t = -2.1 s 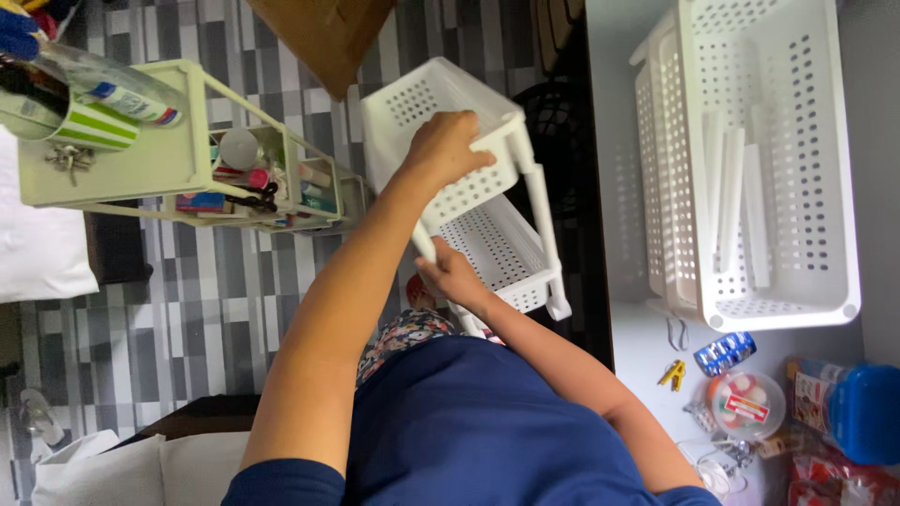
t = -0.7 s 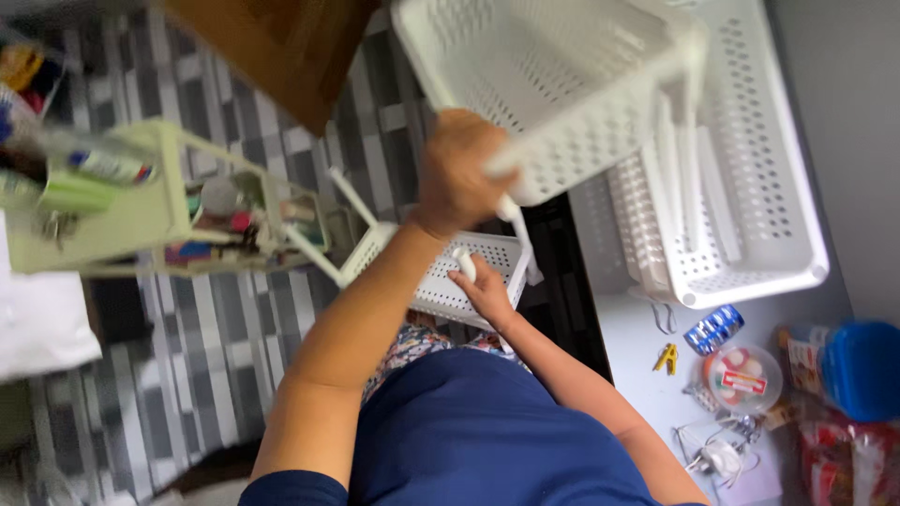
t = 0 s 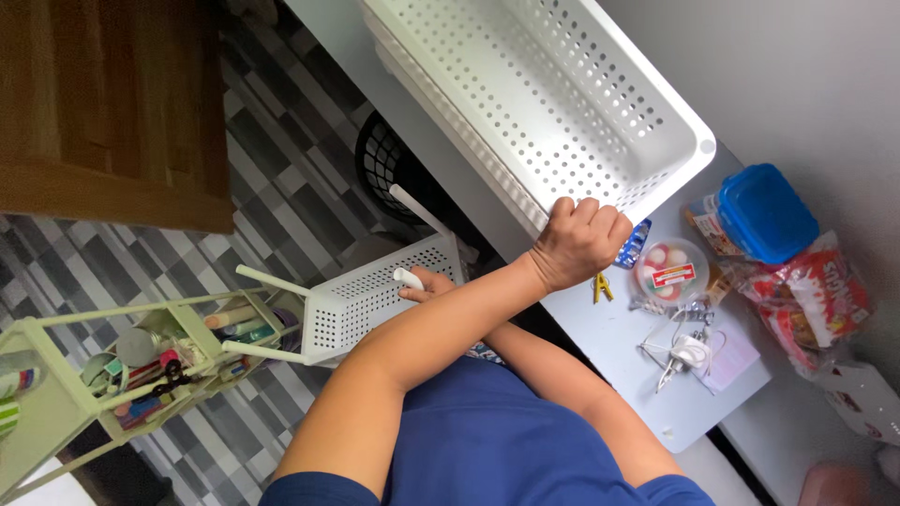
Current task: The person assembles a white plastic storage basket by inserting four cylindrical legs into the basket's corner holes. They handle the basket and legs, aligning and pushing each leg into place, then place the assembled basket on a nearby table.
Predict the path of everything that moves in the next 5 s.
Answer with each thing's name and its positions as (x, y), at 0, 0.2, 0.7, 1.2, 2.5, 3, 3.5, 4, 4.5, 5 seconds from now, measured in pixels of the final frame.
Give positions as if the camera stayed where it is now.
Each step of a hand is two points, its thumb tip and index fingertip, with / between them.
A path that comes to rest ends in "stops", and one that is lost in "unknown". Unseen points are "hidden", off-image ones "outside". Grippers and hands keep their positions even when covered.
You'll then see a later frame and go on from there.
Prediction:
white perforated basket (upper tier): (541, 101) (511, 93) stops
white perforated basket (wheeled base): (380, 298) (376, 298) (365, 289) (377, 244) (299, 190) (332, 204) (342, 213) (347, 221) (363, 237) (334, 235)
white plastic pole: (409, 280) (402, 277) (321, 270) (268, 320) (271, 200) stops
white plastic pole: (419, 209) (415, 207) (412, 197) (482, 215) (485, 214) (453, 241) (458, 216) (418, 266) (520, 186) (528, 116)
white plastic pole: (273, 281) (267, 283) (274, 234) (314, 126) (226, 38) (256, 45) (253, 62) (269, 63) (359, 79) (419, 66)
white plastic pole: (263, 351) (260, 354) (242, 290) (249, 170) (106, 94) (146, 107) (150, 123) (176, 130) (257, 97) (267, 52)
white caster wheel: hidden hidden (442, 336) (409, 349) hidden hidden hidden hidden hidden hidden
left hand: (614, 227)/(610, 229) (611, 258)/(606, 212) (354, 322)/(327, 345) (395, 289)/(389, 268) (328, 292)/(301, 249) (337, 301)/(330, 262) (353, 298)/(342, 267) (351, 303)/(339, 278) (351, 304)/(341, 294) (286, 318)/(279, 296)
right hand: (402, 295)/(412, 295) (399, 290)/(410, 287) (352, 268)/(359, 267) (359, 282)/(378, 297) (454, 205)/(459, 216) (428, 277)/(432, 266) (424, 219)/(435, 219) (402, 293)/(408, 282) (511, 190)/(489, 182) (446, 143)/(480, 64)

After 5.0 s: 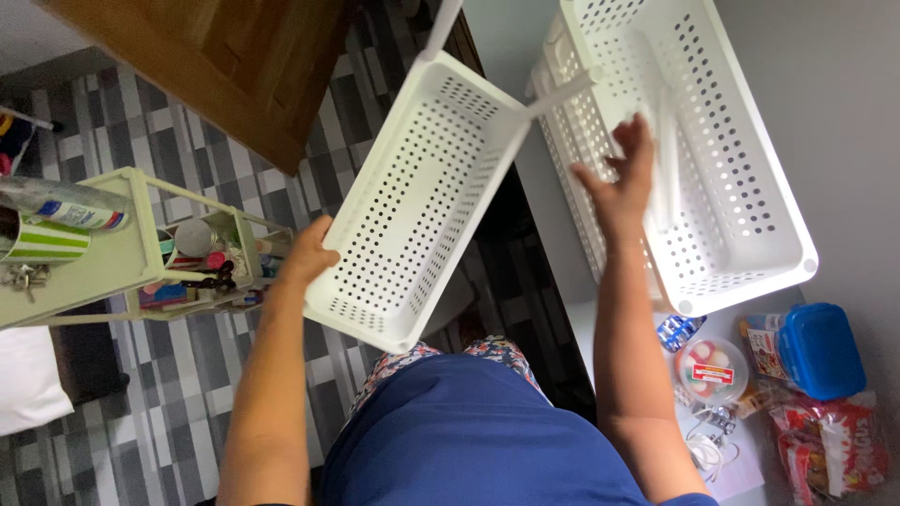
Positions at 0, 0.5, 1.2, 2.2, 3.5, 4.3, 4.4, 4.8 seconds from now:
white perforated basket (wheeled base): (415, 204) (401, 258) (380, 151) (449, 158) (416, 163) (425, 168) (425, 171) (424, 185)
white plastic pole: (562, 94) (590, 170) (520, 228) (469, 262) (636, 170) (658, 171) stops
white plastic pole: (443, 25) (494, 78) (562, 108) (596, 171) (552, 249) (576, 209) (548, 238) (565, 186)
white caster wheel: hidden (522, 247) (470, 272) hidden (417, 300) (453, 312) stops
left hand: (340, 257)/(343, 235) (303, 248)/(314, 227) (406, 207)/(384, 194) (435, 213)/(418, 196) (409, 216)/(386, 178) (400, 225)/(390, 190) (395, 226)/(389, 194) (400, 228)/(390, 198)
right hand: (572, 168)/(638, 116) (548, 172)/(554, 192) (481, 230)/(488, 235) (451, 267)/(460, 270) (599, 203)/(608, 187) (551, 219)/(551, 215) (534, 252)/(533, 240) (542, 205)/(545, 202)

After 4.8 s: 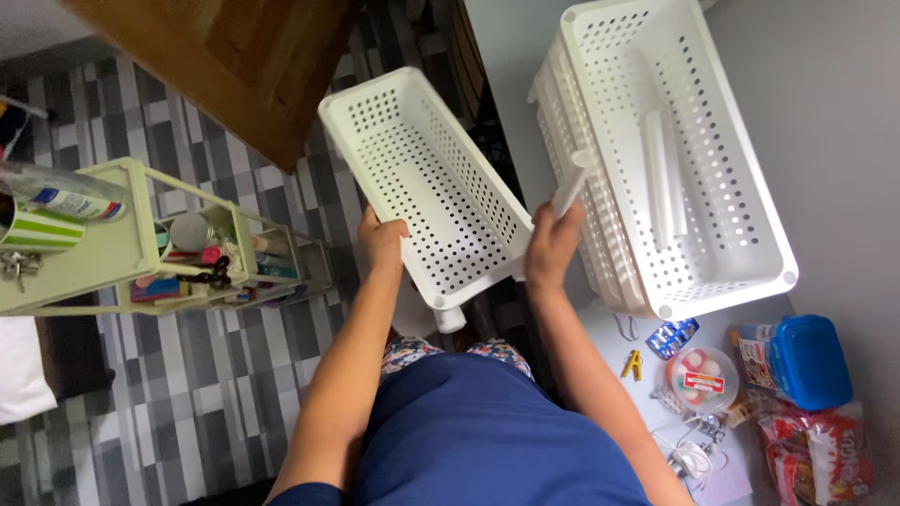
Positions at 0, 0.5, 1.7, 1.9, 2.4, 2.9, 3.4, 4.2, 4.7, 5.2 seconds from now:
white perforated basket (wheeled base): (426, 187) (417, 191) (443, 234) (433, 257) (418, 263) (421, 272) (382, 278) (414, 268) (380, 266) (365, 222)
white plastic pole: (567, 193) (530, 239) (529, 207) (514, 206) (499, 187) (567, 142) (647, 164) (663, 179) stops
white caster wheel: hidden (511, 283) (488, 333) (460, 344) (440, 344) (428, 357) (454, 297) (484, 250) (472, 263) (504, 273)
white caster wheel: (450, 319) hidden hidden (364, 312) (349, 307) (340, 322) (377, 332) (441, 348) (408, 344) (426, 282)
white caster wheel: hidden hidden hidden hidden hidden hidden hidden (492, 200) (460, 212) (460, 154)
left hand: (401, 229)/(391, 198) (384, 236)/(379, 204) (464, 304)/(448, 276) (502, 303)/(473, 282) (483, 285)/(453, 277) (466, 294)/(435, 290) (436, 230)/(403, 236) (409, 224)/(400, 213) (363, 213)/(354, 201) (350, 185)/(339, 169)
right hand: (543, 211)/(546, 208) (508, 265)/(514, 263) (508, 205)/(512, 233) (504, 194)/(503, 226) (497, 174)/(481, 201) (574, 120)/(546, 123) (630, 154)/(633, 145) (464, 246)/(477, 240) (467, 258)/(485, 251) (500, 266)/(504, 255)

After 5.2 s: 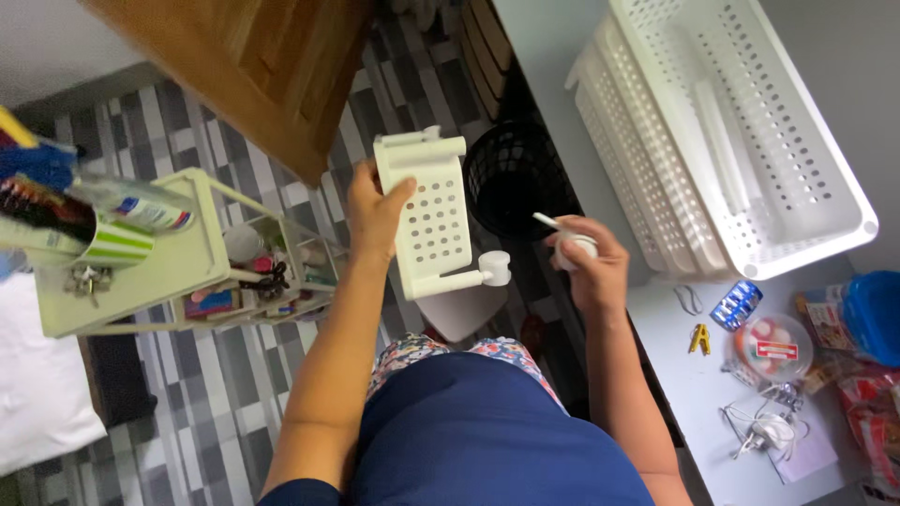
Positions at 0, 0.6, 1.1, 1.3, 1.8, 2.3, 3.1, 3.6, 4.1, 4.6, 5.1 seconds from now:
white perforated basket (wheeled base): (426, 218) (509, 161) (542, 180) (548, 173) (637, 130) (648, 126) (619, 176) (582, 180) (528, 125) (550, 155) (527, 138)
white caster wheel: (574, 249) (607, 259) (686, 231) (791, 227) (765, 301) (693, 298) (759, 264) stops
white caster wheel: (494, 268) (734, 216) (828, 177) (852, 179) outside outside outside (765, 202) (707, 250) (727, 274) (760, 269)
white caster wheel: hidden hidden hidden hidden hidden hidden hidden hidden (549, 250) (615, 282) (570, 293)
white caster wheel: (521, 135) (523, 36) hidden hidden hidden hidden hidden hidden hidden (609, 220) hidden
left hand: (410, 183)/(395, 169) (513, 163)/(479, 115) (547, 220)/(507, 148) (552, 215)/(529, 155) (627, 198)/(625, 108) (634, 185)/(637, 99) (600, 216)/(600, 143) (565, 187)/(556, 189) (514, 137)/(495, 147) (518, 136)/(507, 149) (449, 53)/(449, 70)
right hand: (568, 242)/(570, 231) (570, 260)/(575, 214) (644, 231)/(659, 190) (753, 220)/(755, 213) (701, 311)/(697, 284) (665, 293)/(681, 293) (629, 263)/(649, 240) (582, 247)/(581, 229) (612, 266)/(617, 268) (644, 294)/(669, 276) (551, 310)/(558, 287)

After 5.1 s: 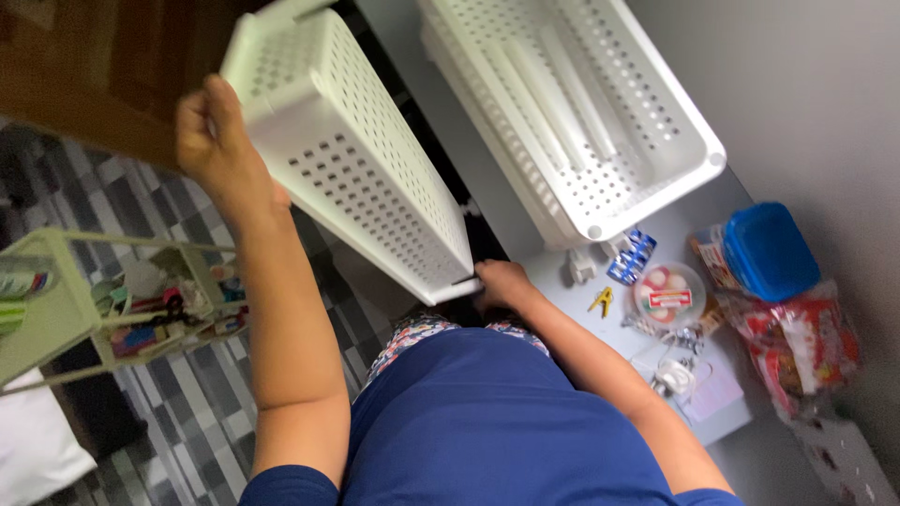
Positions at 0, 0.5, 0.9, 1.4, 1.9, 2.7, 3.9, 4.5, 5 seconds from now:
white perforated basket (wheeled base): (352, 155) (348, 136) (370, 136) (323, 103) (383, 130) (359, 188) (642, 58) (691, 52) (594, 44)
white caster wheel: (487, 284) (455, 245) (459, 253) (571, 266) (584, 283) stops
white caster wheel: hidden hidden hidden (441, 210) (474, 256) (432, 262) (626, 273) hidden hidden
left hand: (218, 91)/(236, 104) (387, 239)/(371, 209) (383, 245)/(376, 217) (337, 204)/(321, 171) (367, 190)/(362, 168) (312, 214)/(318, 222) (642, 179)/(651, 173) (670, 196)/(669, 149) (555, 99)/(550, 99)
right hand: (473, 303)/(479, 278) (446, 261)/(437, 246) (457, 266)/(439, 245) (545, 278)/(556, 260) (457, 275)/(461, 247) (418, 259)/(423, 255) (608, 269)/(619, 260) (629, 249)/(653, 233) (663, 175)/(698, 145)

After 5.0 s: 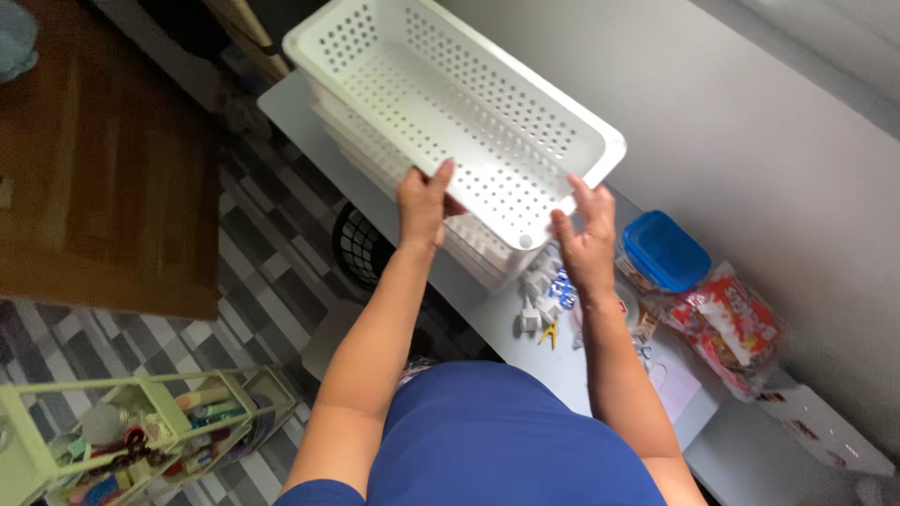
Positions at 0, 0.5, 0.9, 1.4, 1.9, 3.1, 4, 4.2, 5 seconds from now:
white perforated basket (wheeled base): (453, 115) (443, 112) (453, 123) (448, 120) (450, 106) (449, 77) (221, 298) (280, 297) (292, 300)
white caster wheel: (530, 320) (530, 320) (530, 320) (530, 320) (530, 320) (530, 320) (525, 300) (527, 288) (381, 358)
left hand: (449, 160)/(449, 161) (454, 175)/(460, 177) (454, 187)/(458, 195) (437, 193)/(405, 160) (455, 257)/(436, 222) (507, 203)/(510, 185) (246, 331)/(216, 305) (295, 332)/(276, 301) (282, 351)/(282, 302)
right hand: (552, 204)/(572, 174) (544, 225)/(552, 208) (569, 232)/(585, 209) (566, 233)/(597, 204) (466, 309)/(460, 281) (529, 250)/(555, 208) (522, 303)/(522, 277) (515, 309)/(518, 285) (384, 363)/(374, 340)

